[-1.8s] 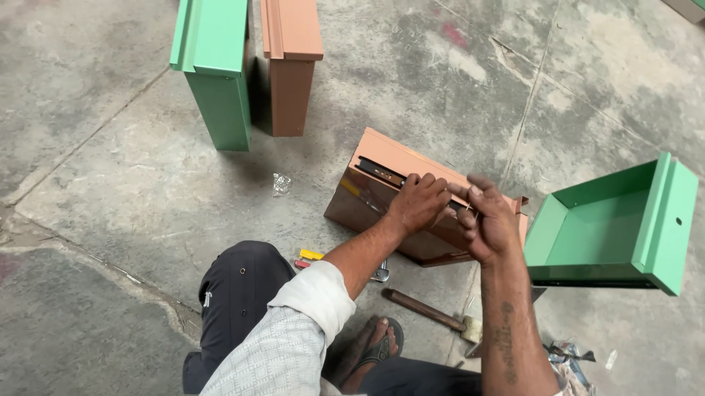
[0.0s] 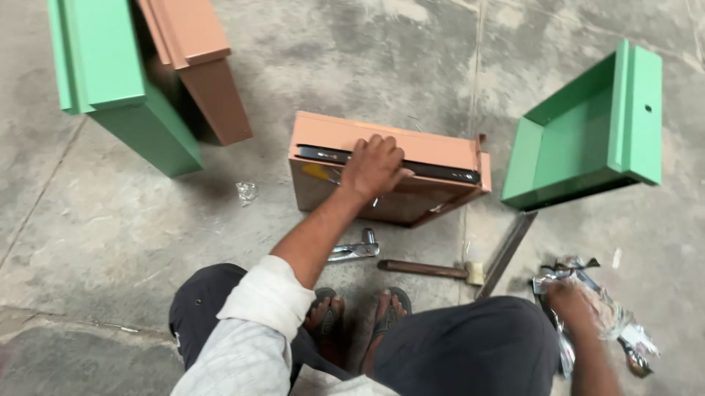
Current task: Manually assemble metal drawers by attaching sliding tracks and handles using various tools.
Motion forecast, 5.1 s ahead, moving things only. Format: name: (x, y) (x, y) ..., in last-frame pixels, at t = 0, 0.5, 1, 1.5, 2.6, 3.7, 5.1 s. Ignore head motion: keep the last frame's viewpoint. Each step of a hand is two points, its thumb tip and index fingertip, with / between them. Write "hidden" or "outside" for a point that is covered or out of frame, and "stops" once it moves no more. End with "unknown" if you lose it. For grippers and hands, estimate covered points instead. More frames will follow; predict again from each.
salmon-pink metal drawer: (388, 174) (423, 165) (395, 75) (403, 115) (413, 143) (371, 141) (371, 141)
rivet gun with red and yellow handles: (339, 253) (339, 253) (332, 243) (398, 271) (528, 188) (515, 238) (511, 226)
black drawer slide rail: (388, 165) (426, 155) (396, 64) (406, 105) (419, 132) (368, 133) (368, 133)
left hand: (410, 176)/(397, 160) (433, 176)/(430, 158) (431, 165)/(424, 148) (430, 165)/(428, 149) (440, 163)/(460, 161) (536, 308)/(541, 322) (489, 257)/(500, 279)
right hand: (549, 287)/(548, 285) (503, 286)/(502, 286) (343, 243)/(333, 253) (410, 257)/(405, 259) (504, 190)/(534, 175) (489, 205)/(518, 205) (493, 211)/(506, 203)

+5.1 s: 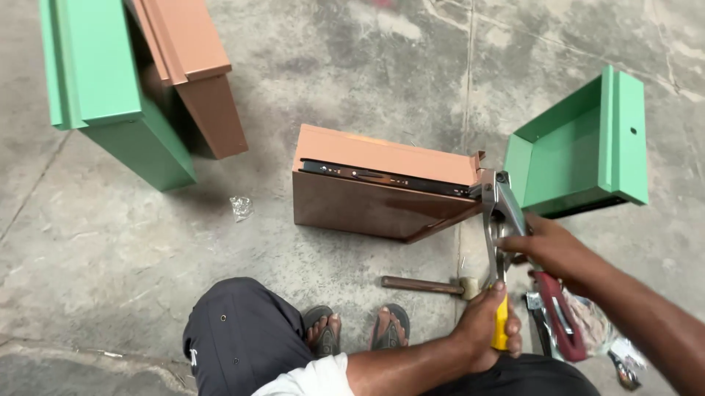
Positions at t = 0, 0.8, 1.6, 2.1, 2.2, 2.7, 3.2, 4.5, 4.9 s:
rivet gun with red and yellow handles: (513, 251) (514, 284) (526, 280) (507, 270) (517, 266) (523, 289) (521, 279) (409, 220) (407, 222)
left hand: (496, 282)/(511, 303) (506, 333)/(523, 358) (503, 315)/(543, 347) (494, 297)/(524, 325) (488, 307)/(505, 341) (497, 309)/(547, 358) (485, 312)/(533, 347) (407, 259)/(432, 281) (406, 261)/(433, 282)
right hand: (496, 240)/(505, 228) (501, 275)/(502, 270) (510, 263)/(501, 272) (495, 267)/(511, 267) (567, 243)/(565, 232) (514, 282)/(503, 286) (504, 272)/(506, 275) (424, 225)/(416, 189) (413, 230)/(408, 192)

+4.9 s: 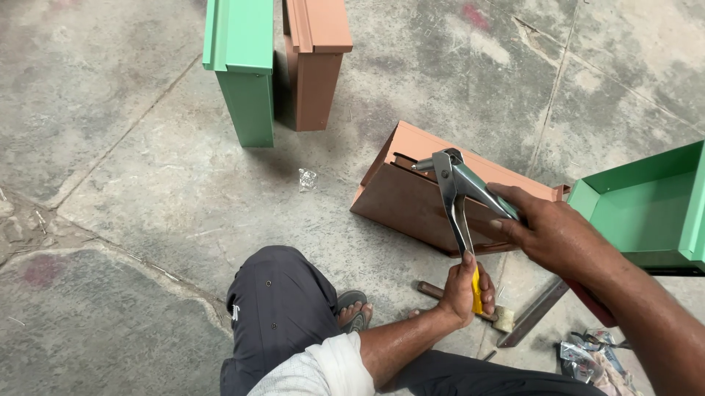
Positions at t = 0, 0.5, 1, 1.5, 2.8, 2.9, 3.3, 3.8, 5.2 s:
rivet gun with red and yellow handles: (478, 218) (472, 215) (459, 214) (475, 214) (470, 210) (471, 208) (474, 229) (520, 275) (639, 259)
left hand: (463, 256)/(481, 284) (468, 250)/(495, 290) (492, 265)/(492, 294) (470, 250)/(527, 282) (466, 256)/(527, 290) (461, 250)/(528, 295) (481, 254)/(511, 287) (540, 290)/(483, 277) (481, 222)/(465, 239)
right hand: (490, 225)/(493, 188) (489, 215)/(491, 180) (485, 200)/(478, 170) (484, 217)/(480, 231) (478, 221)/(471, 229) (473, 219)/(476, 223) (466, 224)/(490, 220) (484, 237)/(476, 248) (551, 187)/(544, 183)

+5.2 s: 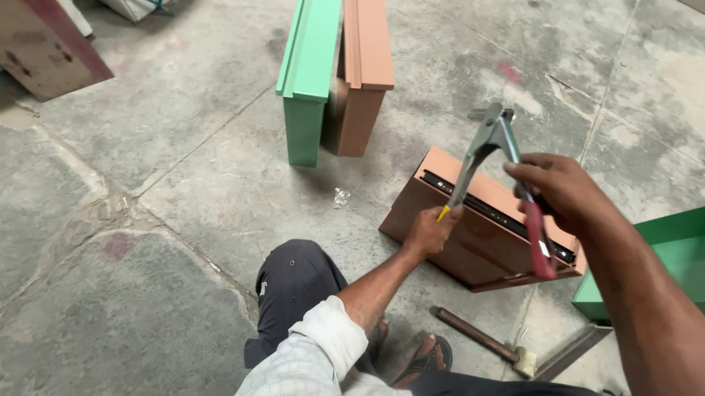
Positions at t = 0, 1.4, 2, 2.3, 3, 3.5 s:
salmon-pink metal drawer: (480, 227) (470, 209) (447, 213) (459, 186) (428, 175) (424, 158)
rivet gun with red and yellow handles: (496, 171) (598, 242) (538, 281) (576, 307) (498, 327) (498, 327)
left hand: (461, 213)/(450, 232) (413, 174)/(412, 173) (390, 197)/(382, 192) (407, 170)/(398, 162) (396, 175)/(406, 149) (408, 178)/(413, 162)
right hand: (508, 173)/(511, 176) (558, 245)/(564, 242) (520, 275)/(521, 278) (548, 307)/(552, 298) (618, 389)/(629, 383) outside

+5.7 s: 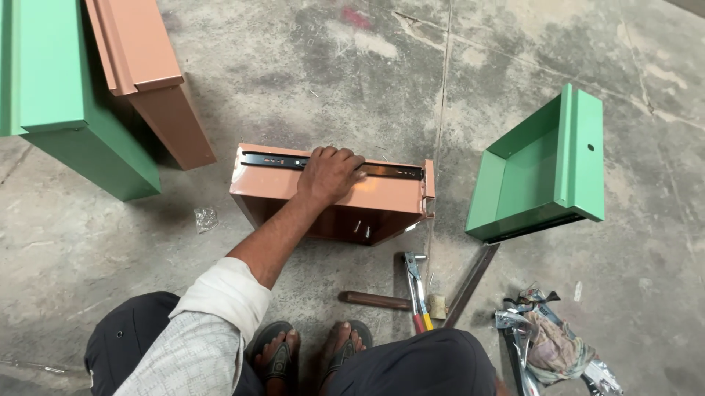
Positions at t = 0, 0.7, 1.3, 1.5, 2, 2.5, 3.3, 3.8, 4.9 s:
salmon-pink metal drawer: (334, 194) (335, 192) (335, 191) (335, 189) (336, 190) (336, 192) (333, 190) (329, 194) (342, 180)
rivet gun with red and yellow handles: (418, 295) (418, 295) (418, 295) (418, 295) (418, 295) (418, 295) (418, 295) (418, 295) (455, 251)
black drawer slide rail: (332, 166) (336, 166) (336, 167) (336, 166) (338, 166) (340, 167) (337, 166) (335, 167) (343, 153)
left hand: (363, 177)/(359, 159) (366, 177)/(363, 161) (367, 178)/(364, 162) (368, 178)/(363, 162) (369, 179)/(364, 163) (369, 179)/(365, 165) (365, 179)/(359, 165) (369, 183)/(365, 159) (369, 197)/(372, 146)

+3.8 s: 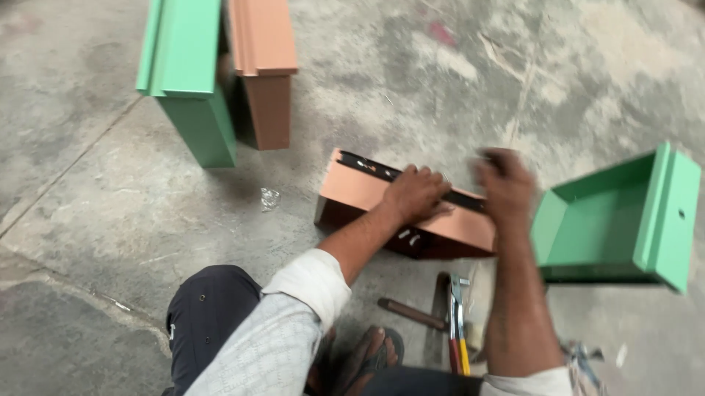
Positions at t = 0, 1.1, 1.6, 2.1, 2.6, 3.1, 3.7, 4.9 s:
salmon-pink metal drawer: (405, 209) (423, 197) (422, 204) (422, 205) (422, 207) (423, 207) (424, 206) (422, 199)
rivet gun with red and yellow handles: (458, 323) (518, 290) (568, 257) (563, 255) (567, 255) (560, 256) (554, 249) (556, 236)
black drawer slide rail: (416, 184) (442, 170) (439, 176) (437, 176) (435, 179) (434, 178) (435, 177) (430, 162)
left hand: (450, 206)/(448, 181) (444, 220)/(459, 170) (444, 214)/(459, 172) (441, 220)/(458, 174) (443, 219)/(458, 176) (442, 220)/(458, 177) (447, 226)/(460, 181) (521, 286)/(530, 316)
right hand: (475, 167)/(480, 156) (512, 285)/(509, 276) (551, 241)/(556, 243) (549, 237)/(553, 244) (553, 238)/(560, 242) (549, 239)/(553, 244) (536, 236)/(560, 238) (578, 234)/(581, 216)

